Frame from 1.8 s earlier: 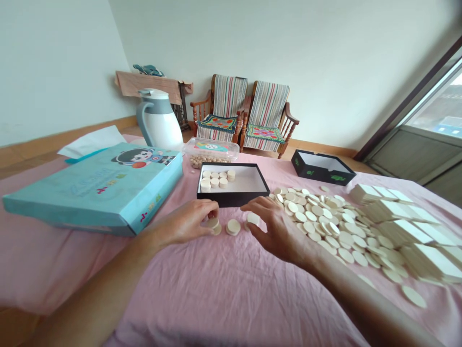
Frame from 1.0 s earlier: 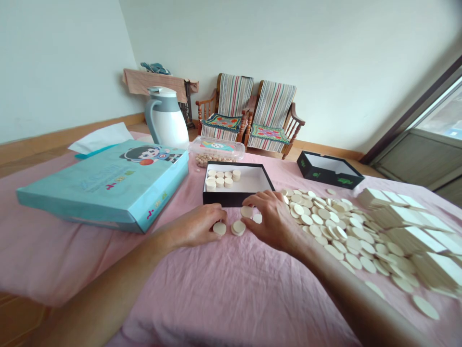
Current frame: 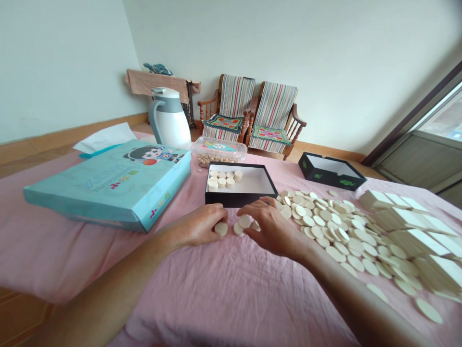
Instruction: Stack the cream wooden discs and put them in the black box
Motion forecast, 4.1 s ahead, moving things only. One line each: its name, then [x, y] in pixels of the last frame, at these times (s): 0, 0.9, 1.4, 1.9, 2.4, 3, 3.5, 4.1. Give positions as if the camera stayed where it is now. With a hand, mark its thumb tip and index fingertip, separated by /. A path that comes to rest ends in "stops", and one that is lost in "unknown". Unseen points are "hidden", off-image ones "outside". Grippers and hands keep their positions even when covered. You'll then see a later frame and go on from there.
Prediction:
small stack of cream wooden discs: [221, 228] [224, 226] [242, 226] [298, 255] [293, 247] [293, 247] [296, 244] [291, 242]
cream wooden disc: [245, 222] [260, 220] stops
cream wooden disc: hidden hidden [286, 215] [303, 215] [303, 238] [299, 247] [295, 242] [289, 239]
left hand: [220, 232]/[224, 230] [225, 230]/[228, 228] [241, 231]/[245, 227] [294, 260]/[299, 260] [259, 214]/[263, 213] [239, 201]/[241, 199] [237, 199]/[239, 198] [240, 205]/[240, 207]
right hand: [249, 226]/[241, 223] [275, 213]/[272, 214] [299, 222]/[283, 216] [303, 218]/[295, 212] [303, 239]/[304, 241] [307, 254]/[298, 243] [289, 245]/[301, 244] [293, 244]/[289, 239]

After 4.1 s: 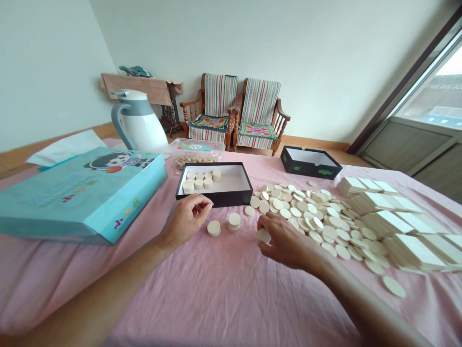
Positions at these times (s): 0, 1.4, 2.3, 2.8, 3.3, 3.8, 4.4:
small stack of cream wooden discs: [263, 238] [246, 231] stops
cream wooden disc: [263, 235] [248, 227] hidden hidden hidden hidden hidden
cream wooden disc: hidden [263, 205] [250, 224] [249, 225] [249, 225] hidden hidden
cream wooden disc: hidden hidden hidden [274, 205] [272, 205] [252, 220] [250, 224]
right hand: [266, 240]/[262, 236] [266, 209]/[259, 205] [254, 231]/[245, 219] [282, 205]/[277, 202] [271, 208]/[268, 203] [252, 225]/[253, 220] [270, 208]/[264, 204]

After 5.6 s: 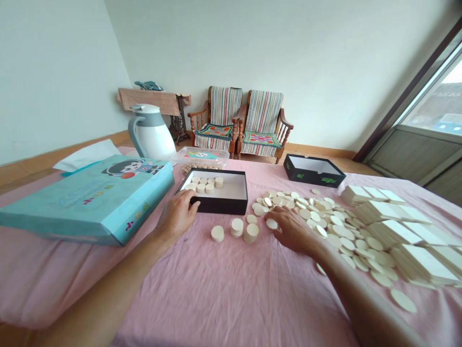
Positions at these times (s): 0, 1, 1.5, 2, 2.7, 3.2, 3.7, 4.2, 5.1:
cream wooden disc: [271, 224] [252, 230] stops
cream wooden disc: hidden [264, 192] [250, 187] [250, 187] hidden hidden hidden hidden hidden
cream wooden disc: hidden hidden hidden [266, 198] [249, 188] [249, 191] [249, 191] hidden hidden
cream wooden disc: hidden hidden hidden hidden hidden hidden [264, 199] [251, 189] [252, 191]
left hand: [197, 202]/[198, 200] [207, 215]/[207, 219] [204, 215]/[203, 220] [206, 214]/[203, 219] [204, 215]/[201, 221] stops
right hand: [278, 228]/[266, 223] [264, 195]/[262, 190] [259, 189]/[257, 188] [268, 202]/[262, 199] [246, 189]/[250, 188] [250, 195]/[248, 189] [270, 204]/[259, 202] [248, 190]/[252, 189] [265, 197]/[261, 194]

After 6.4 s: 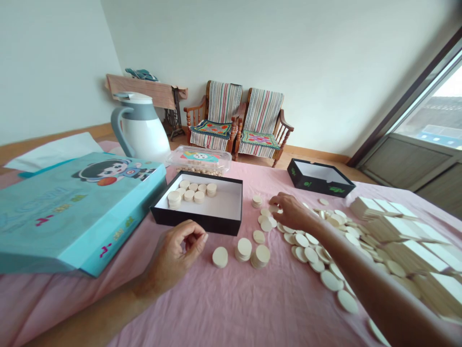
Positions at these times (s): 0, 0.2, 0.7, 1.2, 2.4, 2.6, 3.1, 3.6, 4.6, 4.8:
cream wooden disc: [274, 208] [267, 209] [265, 211] [266, 202] [266, 204] [266, 204] hidden hidden hidden hidden
cream wooden disc: hidden hidden hidden [271, 221] [271, 220] [274, 209] [268, 203] [267, 203] hidden hidden
cream wooden disc: hidden hidden hidden hidden hidden hidden hidden [278, 209] [270, 202] [269, 203]
right hand: [276, 213]/[270, 209] [267, 208]/[267, 207] [266, 212]/[267, 210] [266, 207]/[262, 197] [274, 225]/[271, 220] [275, 212]/[272, 207] [271, 205]/[269, 198] [281, 204]/[268, 199] [270, 209]/[264, 198] [268, 207]/[264, 197]

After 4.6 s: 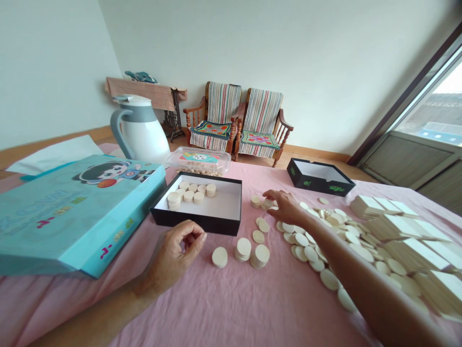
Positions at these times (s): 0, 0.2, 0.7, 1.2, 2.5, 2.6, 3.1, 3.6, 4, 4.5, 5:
right hand: [270, 209]/[264, 198] [268, 207]/[263, 197] [265, 207]/[262, 197] [269, 207]/[263, 198] [261, 208]/[262, 195] [264, 208]/[261, 195] [266, 207]/[263, 193] [271, 205]/[264, 190] [273, 208]/[260, 193] [266, 207]/[259, 195] [286, 220]/[282, 209]

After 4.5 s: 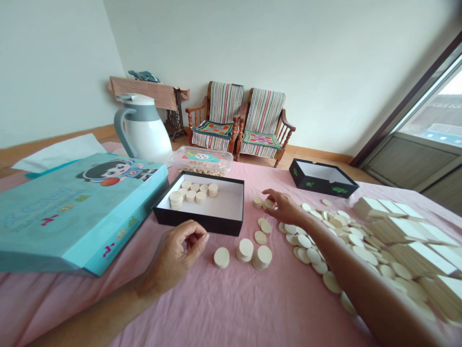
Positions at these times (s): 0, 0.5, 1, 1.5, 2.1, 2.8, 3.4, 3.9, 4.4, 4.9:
cream wooden disc: [261, 237] [261, 237] [261, 237] [261, 237] [261, 237] [261, 237] [261, 237] [262, 236] [264, 222] [264, 221]
left hand: [208, 236]/[204, 244] [206, 238]/[209, 237] [266, 205]/[270, 209] [255, 202]/[258, 204] [270, 211]/[271, 211] [267, 222]/[268, 217] [266, 225]/[270, 220] [263, 240]/[271, 241] [268, 226]/[270, 222] [268, 223]/[274, 221]
right hand: [269, 208]/[262, 195] [289, 221]/[285, 210] [304, 259]/[293, 253] [304, 256]/[295, 253] [309, 252]/[300, 250] [309, 252]/[301, 249] [309, 252]/[300, 251] [309, 252]/[300, 251] [315, 247]/[307, 245] [315, 248]/[307, 245]

